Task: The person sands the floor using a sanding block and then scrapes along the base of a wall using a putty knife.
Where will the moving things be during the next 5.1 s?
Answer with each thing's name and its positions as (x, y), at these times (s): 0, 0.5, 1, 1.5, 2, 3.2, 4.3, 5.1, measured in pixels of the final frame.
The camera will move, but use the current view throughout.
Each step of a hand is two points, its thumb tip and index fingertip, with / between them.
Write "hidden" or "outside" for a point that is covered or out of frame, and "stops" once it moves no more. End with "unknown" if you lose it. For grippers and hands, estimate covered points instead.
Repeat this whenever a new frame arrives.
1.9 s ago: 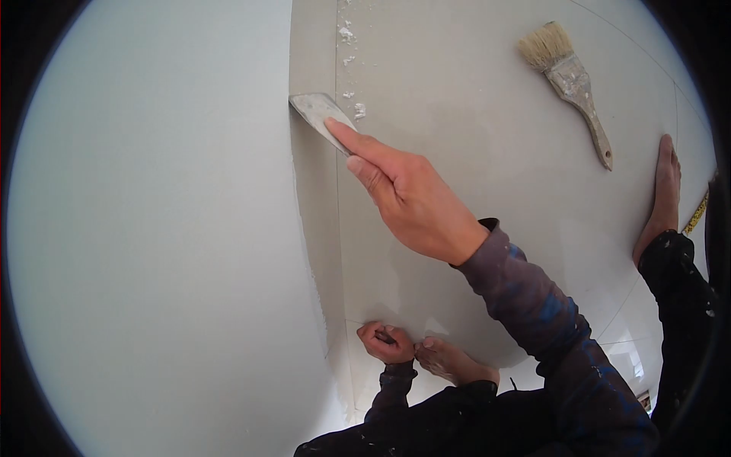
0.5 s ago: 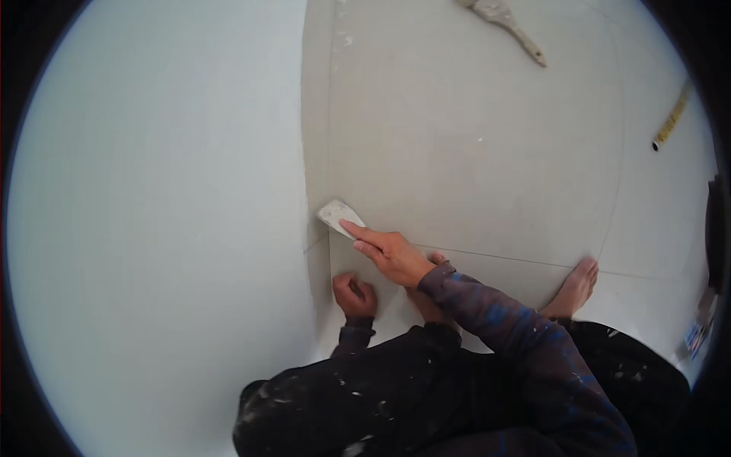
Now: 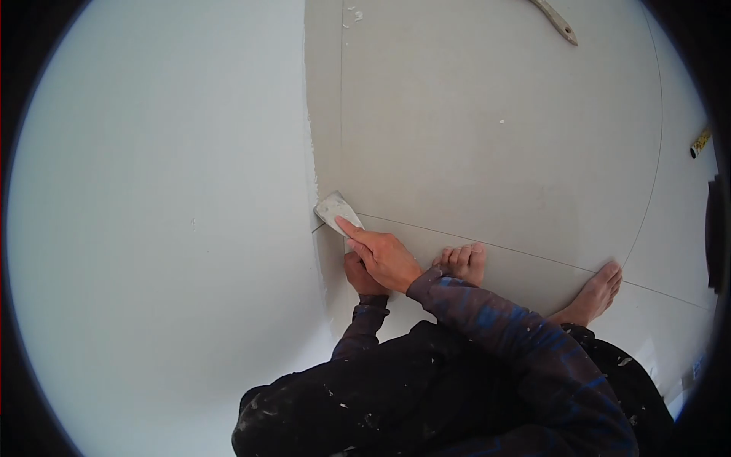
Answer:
metal putty knife: (344, 221) (338, 172) (341, 202) (337, 166) (342, 155) (334, 142) (329, 71) (335, 110)
left hand: (382, 247)/(371, 249) (373, 262)/(365, 254) (380, 254)/(366, 253) (371, 262)/(364, 253) stops
right hand: (353, 244)/(340, 218) (345, 198)/(336, 171) (349, 227)/(338, 200) (346, 190)/(337, 166) (351, 173)/(342, 149) (343, 165)/(333, 142) (332, 91)/(326, 76) (340, 129)/(333, 108)

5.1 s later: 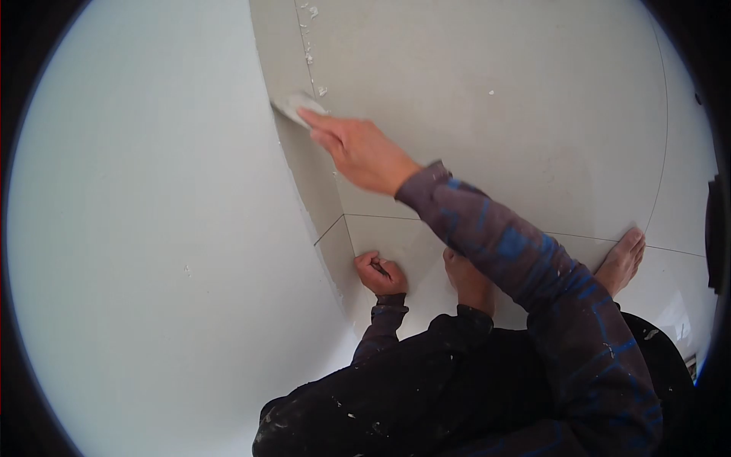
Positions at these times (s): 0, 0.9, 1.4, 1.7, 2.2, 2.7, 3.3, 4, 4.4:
metal putty knife: (307, 113) (301, 112) (349, 244) (342, 233) (344, 219) (343, 235) (341, 232) (352, 239) (336, 219)
left hand: (382, 262)/(374, 253) (381, 261)/(374, 253) (397, 251)/(373, 245) (390, 245)/(374, 242) (385, 249)/(372, 251) (378, 245)/(377, 248) (392, 247)/(384, 247) (398, 260)/(379, 262) (387, 269)/(379, 266)
right hand: (316, 133)/(306, 111) (313, 132)/(300, 107) (360, 267)/(344, 242) (355, 260)/(341, 232) (356, 242)/(341, 214) (355, 261)/(339, 234) (355, 259)/(338, 230) (367, 264)/(349, 238) (353, 245)/(335, 217)

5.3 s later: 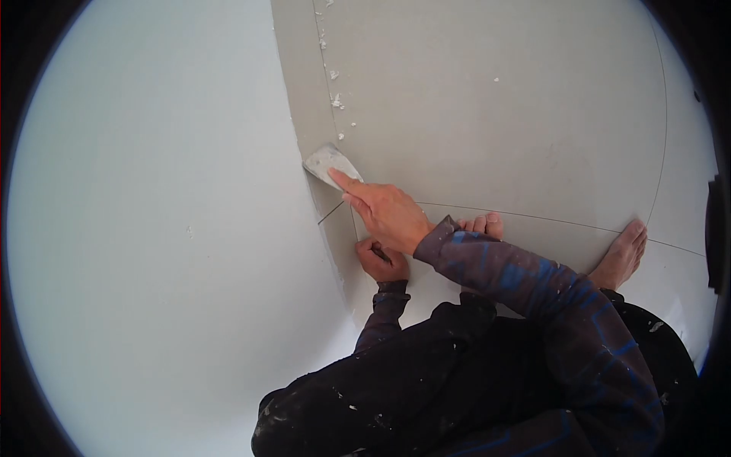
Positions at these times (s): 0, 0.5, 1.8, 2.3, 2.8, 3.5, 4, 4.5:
metal putty knife: (337, 171) (347, 192) (344, 189) (351, 219) (344, 203) (339, 178) (335, 187) (331, 172)
left hand: (390, 238)/(377, 239) (394, 231)/(377, 233) (393, 224)/(387, 232) (387, 227)/(381, 230) (385, 235)/(379, 232) (382, 241)/(375, 233) stops
right hand: (353, 202)/(337, 174) (358, 214)/(342, 187) (360, 213)/(342, 193) (367, 239)/(351, 219) (359, 226)/(344, 205) (349, 177)/(339, 184) (343, 182)/(339, 190) (341, 171)/(339, 178)

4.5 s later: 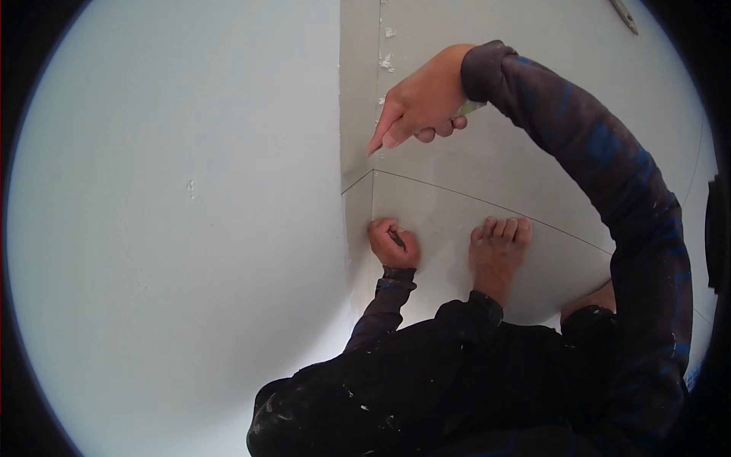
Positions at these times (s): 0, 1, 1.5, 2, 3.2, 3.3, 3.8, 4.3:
metal putty knife: (375, 151) (374, 165) (376, 163) (403, 137) (379, 107) (380, 118) (386, 155) (572, 16)
right hand: (391, 154)/(379, 159) (391, 164)/(378, 167) (393, 167)/(379, 167) (423, 161)/(403, 146) (389, 144)/(379, 108) (390, 149)/(379, 114) (398, 177)/(386, 142) (598, 62)/(582, 42)

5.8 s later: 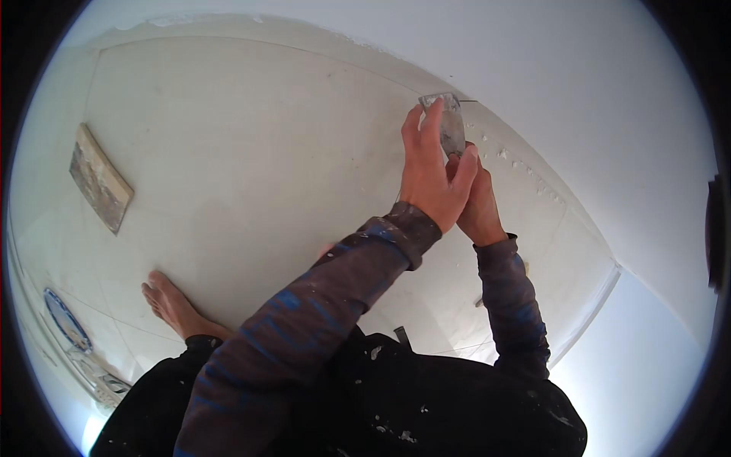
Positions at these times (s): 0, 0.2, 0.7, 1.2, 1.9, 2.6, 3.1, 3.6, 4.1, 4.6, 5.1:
metal putty knife: (451, 131) (454, 128) (438, 115) (419, 103) (384, 87) (326, 65) (279, 51) (233, 44) (180, 48) (153, 51) (134, 53)
left hand: (471, 158)/(443, 108) (473, 147)/(443, 98) (451, 129)/(428, 85) (428, 119)/(405, 70) (394, 100)/(367, 53) (335, 78)/(307, 35) (291, 60)/(261, 26) (242, 46)/(214, 22) (190, 39)/(164, 24) (160, 44)/(144, 30) (138, 49)/(127, 35)
right hand: (446, 169)/(449, 153) (442, 168)/(449, 152) (426, 157)/(436, 134) (403, 150)/(415, 125) (365, 136)/(382, 107) (311, 118)/(328, 89) (271, 108)/(286, 75) (232, 93)/(242, 69) (175, 76)/(183, 64) (146, 83)/(156, 74) (125, 86)/(135, 74)

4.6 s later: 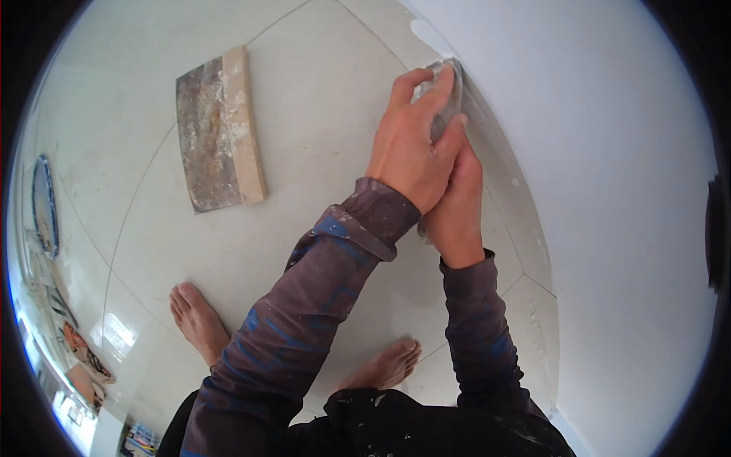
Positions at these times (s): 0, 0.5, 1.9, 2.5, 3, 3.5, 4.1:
metal putty knife: (445, 113) (421, 82) (342, 45) (459, 150) (442, 120) (419, 84) (393, 54)
left hand: (457, 118)/(443, 69) (431, 87)/(418, 42) (355, 40)/(338, 8) (471, 154)/(467, 104) (453, 117)/(447, 69) (430, 78)/(421, 37) (408, 44)/(397, 8)
right hand: (422, 141)/(421, 131) (392, 108)/(394, 97) (349, 70)/(334, 67) (466, 173)/(444, 154) (444, 143)/(430, 118) (417, 107)/(407, 83) (391, 80)/(380, 61)

